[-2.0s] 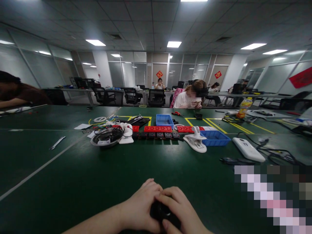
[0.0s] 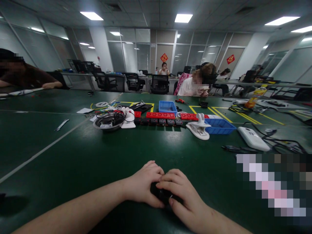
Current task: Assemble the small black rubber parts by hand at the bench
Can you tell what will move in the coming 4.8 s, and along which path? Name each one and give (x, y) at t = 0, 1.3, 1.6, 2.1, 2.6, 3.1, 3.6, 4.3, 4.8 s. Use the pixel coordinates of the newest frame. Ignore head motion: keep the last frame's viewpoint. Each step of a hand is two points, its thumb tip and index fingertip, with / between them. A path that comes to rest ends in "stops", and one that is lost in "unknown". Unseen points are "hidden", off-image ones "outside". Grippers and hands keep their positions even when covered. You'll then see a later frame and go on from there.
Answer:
left hand: (162, 207)/(165, 191) (163, 208)/(164, 188) (161, 209)/(165, 191) (169, 216)/(166, 181) (164, 207)/(161, 187) (163, 211)/(170, 185) (166, 208)/(165, 186) (166, 215)/(169, 188) (169, 213)/(165, 185)
right hand: (170, 199)/(155, 190) (168, 196)/(160, 183) (171, 195)/(157, 189) (164, 201)/(162, 178) (168, 196)/(159, 184) (168, 199)/(158, 185) (165, 194)/(162, 183) (168, 205)/(158, 191) (163, 199)/(163, 184)

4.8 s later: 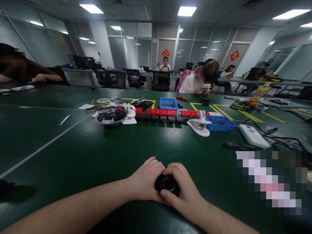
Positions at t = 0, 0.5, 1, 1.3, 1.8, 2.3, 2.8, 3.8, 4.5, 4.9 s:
left hand: (169, 203)/(165, 178) (167, 197)/(165, 182) (170, 203)/(169, 175) (173, 204)/(168, 177) (163, 195)/(166, 181) (163, 198)/(167, 178) (168, 195)/(165, 179) (167, 203)/(171, 176) (168, 199)/(166, 181) (168, 203)/(171, 180)
right hand: (163, 190)/(163, 176) (174, 185)/(159, 182) (171, 183)/(164, 172) (165, 184)/(169, 176) (171, 188)/(162, 179) (172, 191)/(161, 184) (166, 184)/(166, 177) (171, 187)/(169, 175) (170, 187)/(160, 180) (169, 188)/(159, 177)

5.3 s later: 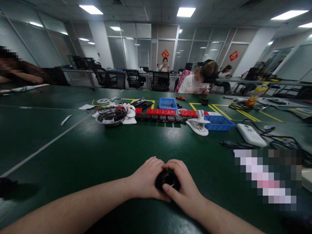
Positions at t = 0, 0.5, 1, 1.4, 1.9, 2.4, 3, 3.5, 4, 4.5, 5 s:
left hand: (169, 196)/(168, 173) (164, 192)/(164, 181) (167, 198)/(169, 175) (169, 198)/(168, 175) (165, 193)/(166, 177) (166, 197)/(167, 181) (167, 196)/(164, 178) (167, 197)/(164, 185) (171, 204)/(168, 173) (165, 198)/(164, 182) (166, 198)/(168, 178)
right hand: (164, 185)/(163, 170) (174, 190)/(162, 186) (170, 190)/(163, 177) (164, 183)/(166, 174) (163, 181)/(165, 175) (170, 187)/(161, 183) (165, 181)/(165, 177) (173, 188)/(165, 191) (162, 187)/(165, 171) (170, 185)/(164, 184) (170, 188)/(164, 178)

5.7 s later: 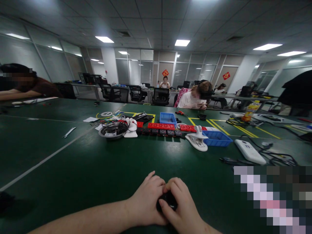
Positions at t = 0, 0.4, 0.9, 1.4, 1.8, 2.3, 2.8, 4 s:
left hand: (168, 222)/(168, 197) (165, 222)/(164, 203) (170, 225)/(171, 192) (165, 219)/(163, 202) (167, 219)/(164, 200) (173, 228)/(172, 193) (165, 221)/(168, 200) (166, 221)/(166, 198)
right hand: (164, 199)/(165, 197) (172, 209)/(161, 211) (167, 205)/(162, 192) (170, 207)/(162, 205) (173, 213)/(164, 216) (164, 199)/(165, 193) (166, 204)/(163, 199) (167, 202)/(163, 199)

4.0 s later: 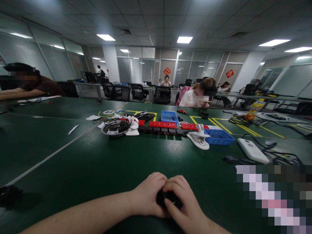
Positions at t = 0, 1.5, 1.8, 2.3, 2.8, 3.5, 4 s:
left hand: (167, 216)/(167, 195) (169, 214)/(167, 194) (166, 217)/(166, 201) (171, 224)/(173, 184) (176, 228)/(169, 189) (168, 216)/(168, 199) (174, 224)/(172, 189)
right hand: (168, 198)/(164, 195) (168, 198)/(163, 195) (174, 202)/(164, 205) (171, 199)/(165, 188) (166, 199)/(166, 186) (171, 199)/(163, 197) (169, 201)/(164, 191)

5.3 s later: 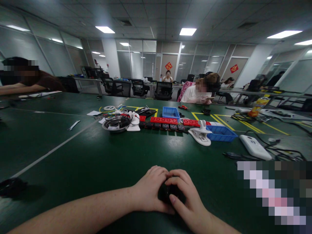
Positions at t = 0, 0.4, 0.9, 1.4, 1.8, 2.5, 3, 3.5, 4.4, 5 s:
left hand: (172, 212)/(172, 183) (175, 214)/(167, 188) (165, 208)/(166, 192) (171, 216)/(174, 182) (171, 206)/(166, 189) (165, 210)/(171, 193) (174, 217)/(173, 180) (168, 212)/(172, 189) (173, 216)/(173, 183) (167, 212)/(171, 193)
right hand: (170, 196)/(167, 187) (164, 195)/(168, 187) (172, 195)/(163, 194) (169, 193)/(166, 182) (167, 192)/(168, 187) (174, 199)/(166, 200) (167, 194)/(166, 180) (169, 194)/(163, 188) (165, 198)/(164, 184) (172, 207)/(161, 203)

